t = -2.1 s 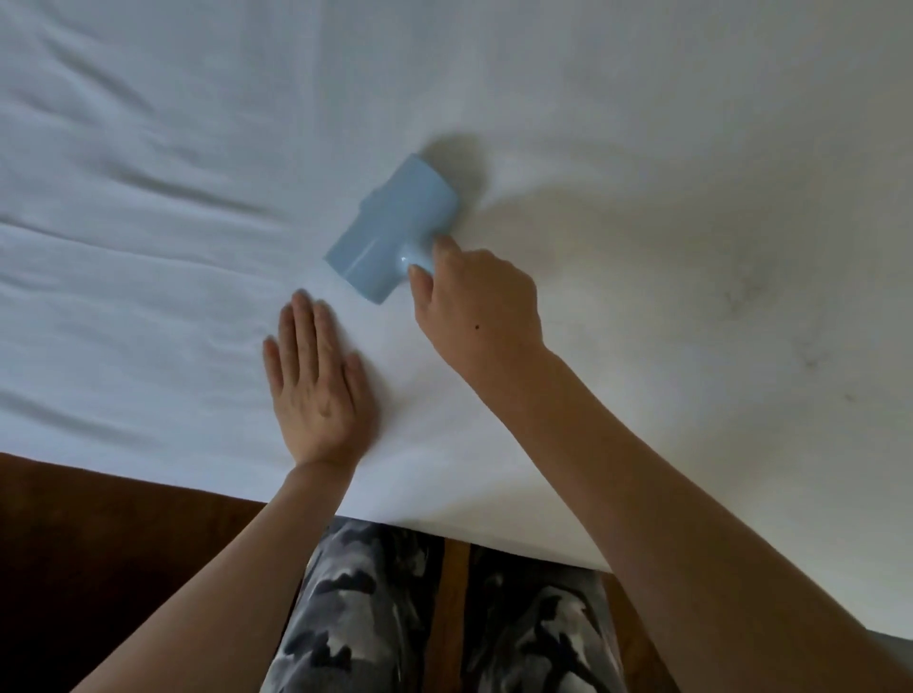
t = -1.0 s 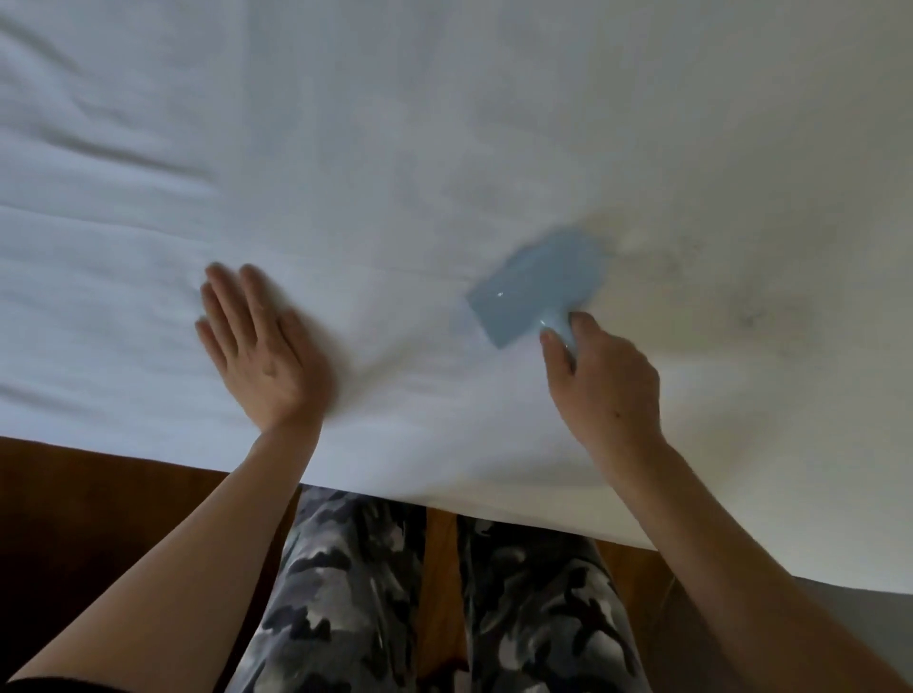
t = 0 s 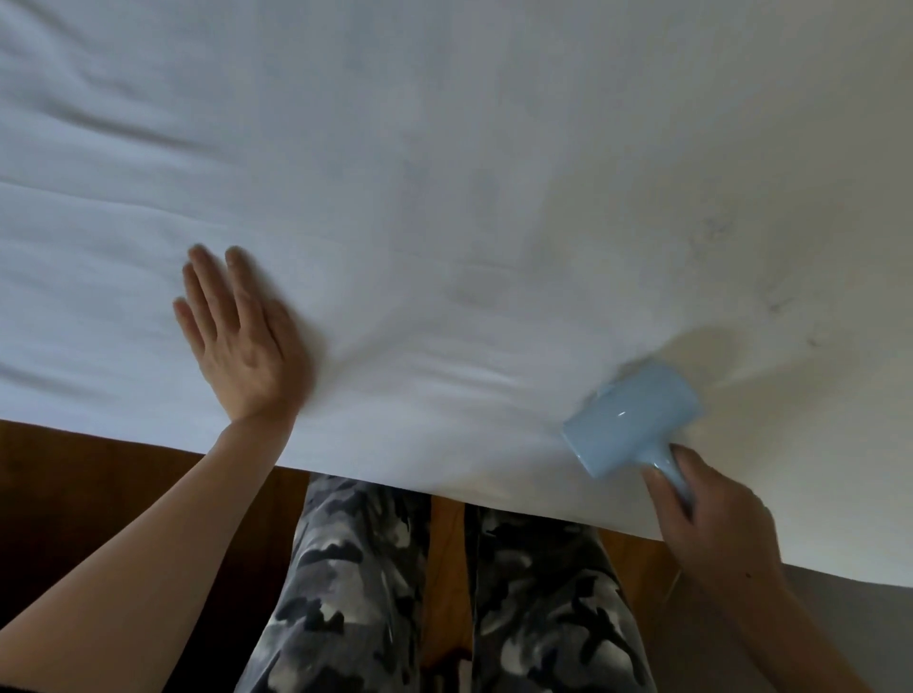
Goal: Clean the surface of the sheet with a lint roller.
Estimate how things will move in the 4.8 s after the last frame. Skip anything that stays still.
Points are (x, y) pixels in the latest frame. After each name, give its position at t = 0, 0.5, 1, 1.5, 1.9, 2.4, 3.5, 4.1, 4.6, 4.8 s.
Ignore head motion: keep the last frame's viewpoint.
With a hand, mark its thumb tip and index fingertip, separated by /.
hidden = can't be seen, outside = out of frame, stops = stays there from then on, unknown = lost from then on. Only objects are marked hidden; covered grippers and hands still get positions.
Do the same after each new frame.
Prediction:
light blue lint roller: (633, 420) (453, 375) (469, 380) (684, 460) (715, 419) (698, 78) (827, 417) outside (812, 452) (793, 469)
left hand: (262, 298)/(219, 250) (330, 301)/(306, 246) (326, 304)/(296, 244) (558, 274)/(548, 209) (580, 264)/(566, 202) (572, 262)/(559, 200) (630, 265)/(618, 201) stops
right hand: (644, 468)/(647, 478) (485, 409)/(507, 403) (495, 425)/(521, 413) (691, 503)/(713, 516) (713, 452)/(723, 474) (703, 98)/(673, 131) (813, 441)/(785, 464) outside (798, 477)/(777, 510) (780, 498)/(776, 533)

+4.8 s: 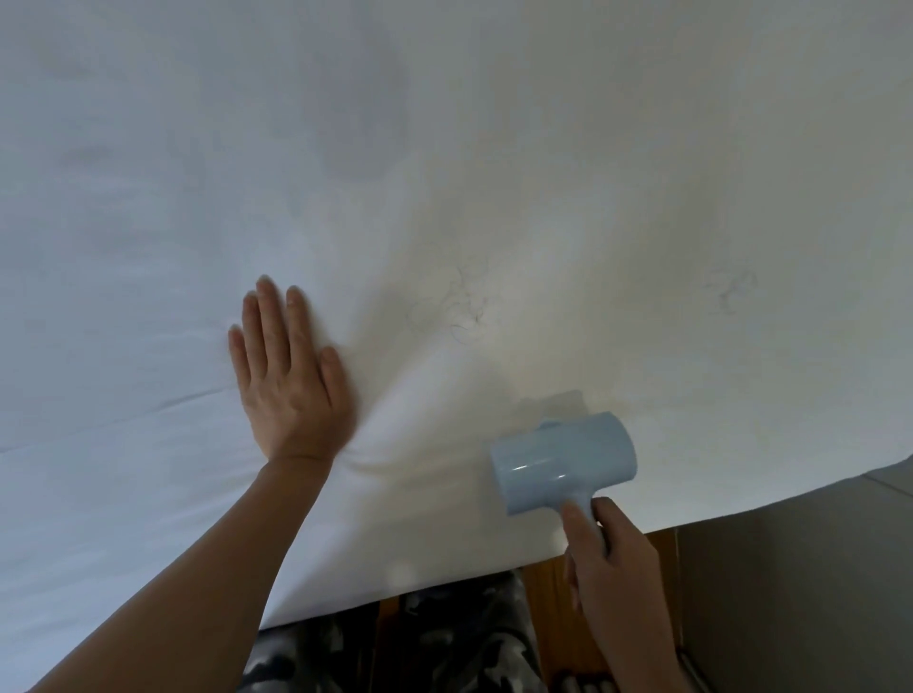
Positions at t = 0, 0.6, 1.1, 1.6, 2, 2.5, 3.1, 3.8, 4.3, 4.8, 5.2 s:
light blue lint roller: (565, 464) (400, 57) (550, 427) (448, 382) (262, 62) (375, 245) (774, 384) (657, 233) (615, 138) (757, 410) (772, 276)
left hand: (318, 340)/(279, 288) (319, 338)/(280, 288) (318, 340)/(280, 288) (305, 341)/(276, 289) (291, 340)/(254, 295) (296, 340)/(256, 294) (441, 324)/(385, 285) (545, 307)/(510, 261) (540, 308)/(507, 262) (545, 307)/(511, 259) (559, 301)/(507, 262)
right hand: (558, 502)/(563, 542) (405, 80)/(411, 110) (550, 465)/(559, 497) (451, 417)/(465, 433) (265, 83)/(284, 123) (387, 275)/(403, 292) (785, 428)/(811, 457) (677, 254)/(670, 272) (633, 161)/(628, 191) (769, 446)/(785, 463) (773, 304)/(777, 339)

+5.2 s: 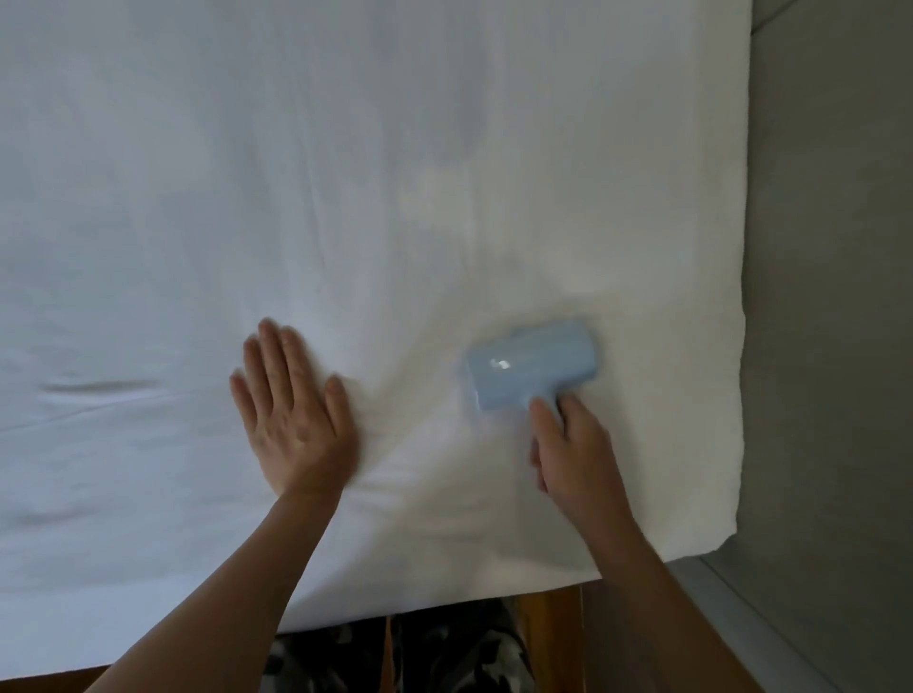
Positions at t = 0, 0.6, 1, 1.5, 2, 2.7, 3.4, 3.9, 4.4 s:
light blue lint roller: (532, 367) (469, 143) (561, 422) (494, 143) (516, 217) (503, 425) (334, 188) (524, 440) (435, 182)
right hand: (527, 397)/(532, 432) (472, 172)/(473, 208) (562, 459)/(565, 486) (483, 159)/(482, 195) (514, 244)/(516, 280) (511, 456)/(518, 472) (344, 206)/(369, 221) (524, 471)/(536, 493) (428, 205)/(440, 237)

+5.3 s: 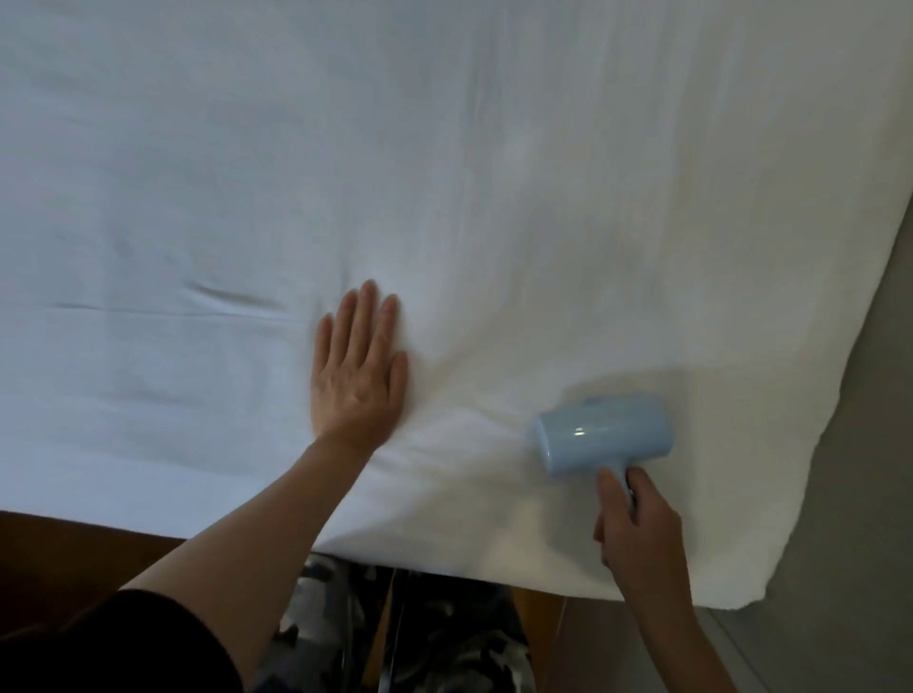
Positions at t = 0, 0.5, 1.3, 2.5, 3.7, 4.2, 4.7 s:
light blue lint roller: (605, 436) (391, 302) (486, 402) (450, 412) (431, 456) (178, 232) (360, 340)
left hand: (396, 348)/(383, 294) (319, 366)/(276, 326) (234, 373)/(187, 328) (204, 373)/(163, 338) stops
right hand: (604, 475)/(605, 509) (404, 319)/(424, 327) (499, 431)/(521, 451) (452, 444)/(467, 478) (428, 489)/(450, 516) (195, 247)/(232, 266) (377, 359)/(401, 370)

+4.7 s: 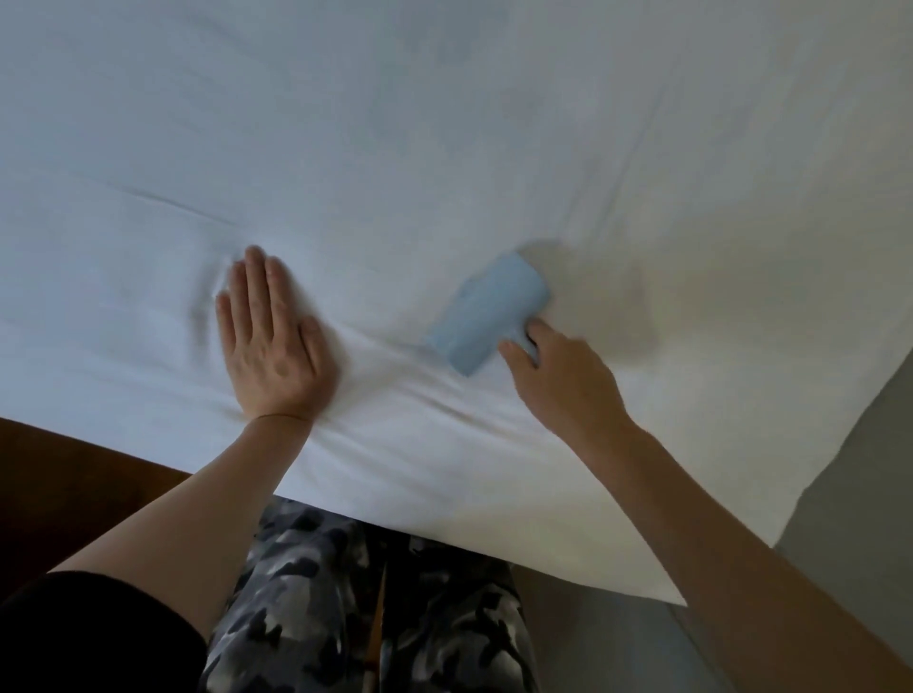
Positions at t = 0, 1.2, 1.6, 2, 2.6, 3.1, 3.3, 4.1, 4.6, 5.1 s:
light blue lint roller: (489, 314) (392, 295) (595, 433) (724, 494) (808, 342) (683, 513) (734, 460) (761, 389) (712, 599) outside
left hand: (298, 311)/(258, 259) (282, 312)/(241, 264) (302, 309)/(241, 263) (498, 325)/(468, 266) (658, 313)/(670, 255) (657, 312)/(669, 253) (657, 311)/(671, 252) (657, 311)/(675, 254) (610, 408)/(618, 344) outside/(529, 635)
right hand: (506, 338)/(524, 353) (415, 306)/(428, 305) (612, 458)/(630, 473) (722, 522)/(722, 548) (795, 356)/(768, 376) (671, 540)/(664, 561) (743, 485)/(697, 500) (759, 412)/(731, 424) (708, 618)/(693, 641) outside

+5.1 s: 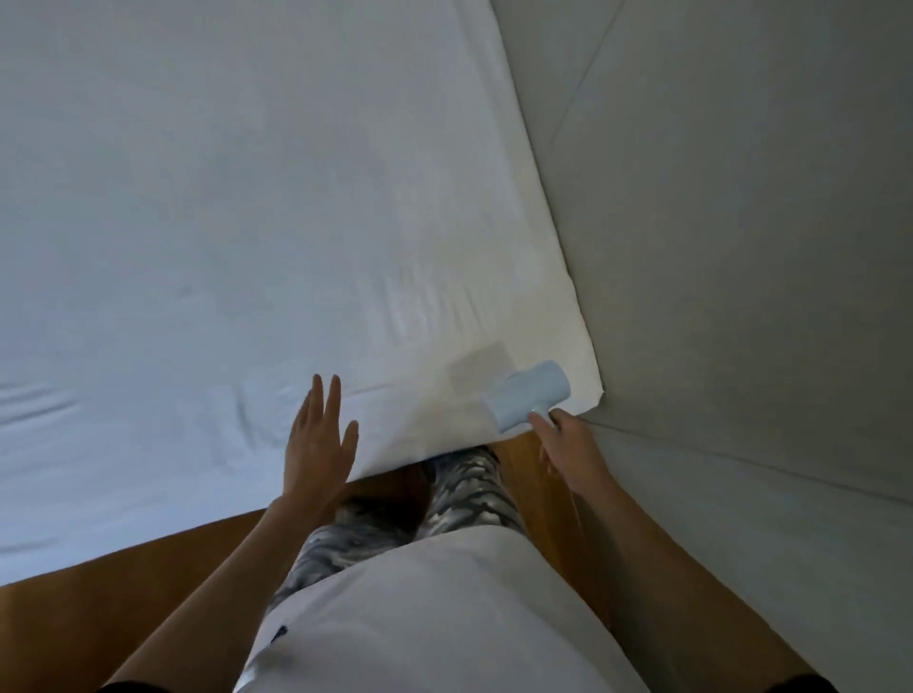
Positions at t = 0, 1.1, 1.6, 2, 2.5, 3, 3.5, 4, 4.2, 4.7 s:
light blue lint roller: (528, 397) outside outside outside outside outside outside hidden hidden outside
left hand: (355, 423)/(335, 383) outside outside outside outside unknown
right hand: (527, 416)/(534, 440) outside outside outside outside outside outside unknown

